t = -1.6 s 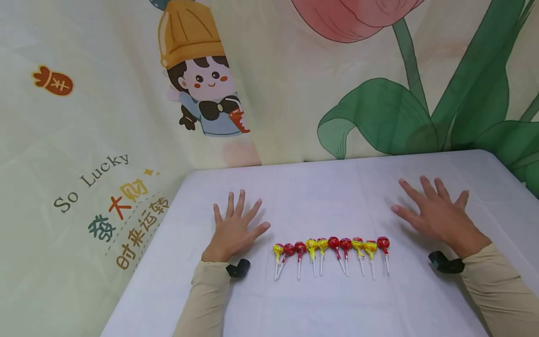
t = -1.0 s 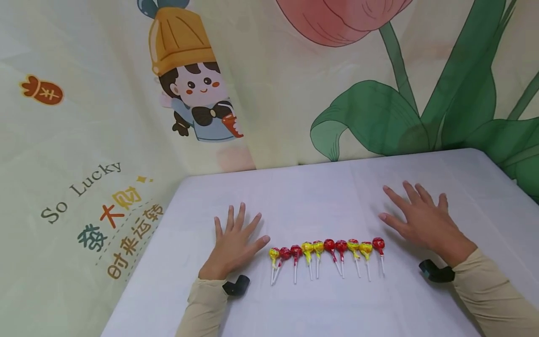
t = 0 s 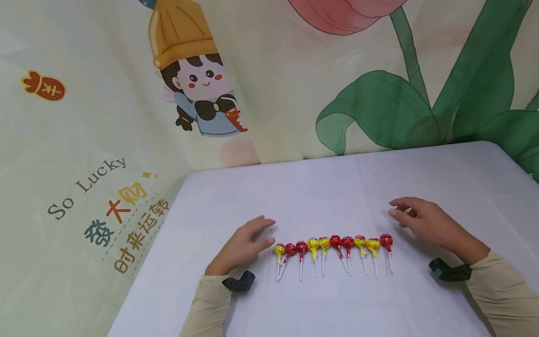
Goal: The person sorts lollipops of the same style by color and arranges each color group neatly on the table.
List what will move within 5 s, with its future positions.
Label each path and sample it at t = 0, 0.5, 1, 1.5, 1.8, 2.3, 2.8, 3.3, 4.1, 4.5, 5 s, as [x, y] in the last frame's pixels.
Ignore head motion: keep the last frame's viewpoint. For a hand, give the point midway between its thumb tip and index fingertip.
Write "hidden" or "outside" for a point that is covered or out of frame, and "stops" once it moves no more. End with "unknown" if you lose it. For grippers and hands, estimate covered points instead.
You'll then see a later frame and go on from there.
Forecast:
red lollipop: [387, 246] [387, 246] [387, 246] [387, 246] [387, 247] [388, 246] [388, 247] [389, 240] [385, 221] [378, 211] [372, 206]
left hand: [262, 229] [264, 234] [268, 241] [267, 243] stops
right hand: [371, 209] [366, 224] [367, 232] [368, 235] [367, 237] [367, 238] [368, 241] [372, 235] [369, 219] [363, 209] [357, 204]

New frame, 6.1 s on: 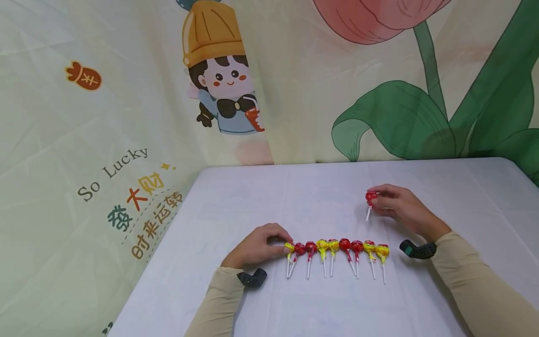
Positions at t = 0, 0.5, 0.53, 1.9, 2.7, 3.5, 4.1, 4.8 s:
red lollipop: [371, 201] [358, 198] [358, 198] [334, 200] [330, 196] [326, 194] stops
right hand: [353, 195] [341, 192] [340, 192] [317, 194] [313, 191] [311, 189] stops

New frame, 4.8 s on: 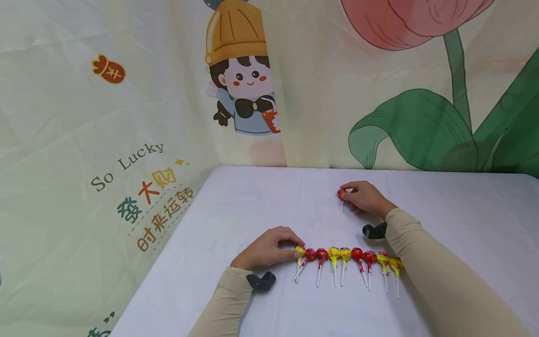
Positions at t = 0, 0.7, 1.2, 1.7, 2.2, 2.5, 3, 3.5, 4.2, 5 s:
yellow lollipop: [300, 256] [300, 256] [299, 255] [297, 254] [298, 254] [299, 253] [301, 248] [300, 245] [299, 243] [311, 229]
left hand: [288, 249] [287, 249] [286, 247] [285, 246] [285, 246] [286, 245] [286, 241] [286, 237] [285, 235] [297, 221]
right hand: [325, 192] [330, 192] [338, 195] [349, 202] [361, 214] [368, 221] [374, 233] [373, 242] [375, 256] [377, 259]

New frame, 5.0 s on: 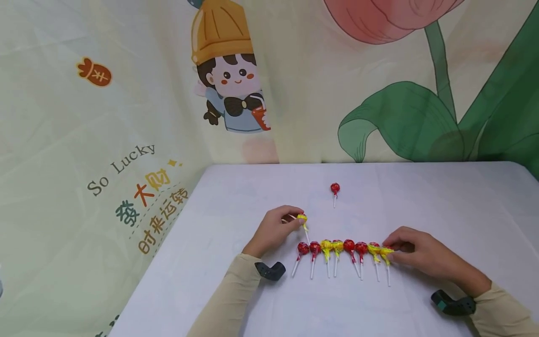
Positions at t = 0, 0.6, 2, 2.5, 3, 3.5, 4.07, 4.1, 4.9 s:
yellow lollipop: [303, 224] [310, 218] [330, 212] [333, 210] stops
left hand: [290, 216] [296, 211] [316, 204] [319, 203] stops

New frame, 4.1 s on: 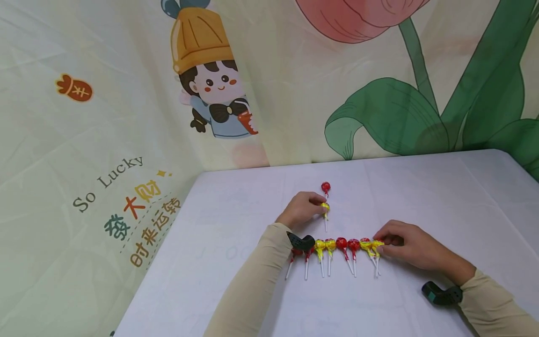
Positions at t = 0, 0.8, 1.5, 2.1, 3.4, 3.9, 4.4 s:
yellow lollipop: [377, 250] [377, 250] [377, 250] [378, 250] [380, 248] [380, 241] [381, 238]
left hand: [312, 206] [310, 206] [310, 205] [311, 205] [295, 211] [288, 219] [284, 226]
right hand: [358, 243] [358, 243] [358, 243] [359, 242] [362, 240] [363, 233] [362, 230]

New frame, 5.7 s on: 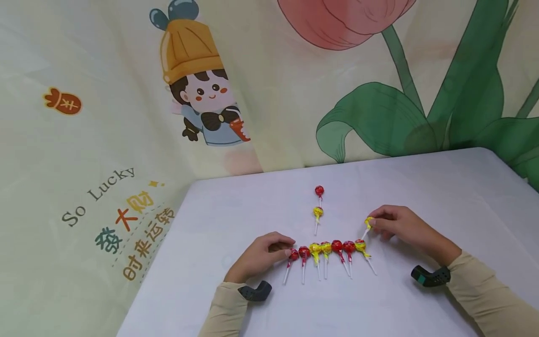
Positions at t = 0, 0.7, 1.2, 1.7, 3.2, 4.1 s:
yellow lollipop: [369, 226] [357, 214] [352, 213] [350, 214] [337, 216] [333, 217]
right hand: [351, 219] [342, 209] [336, 208] [335, 208] [320, 210] [315, 212]

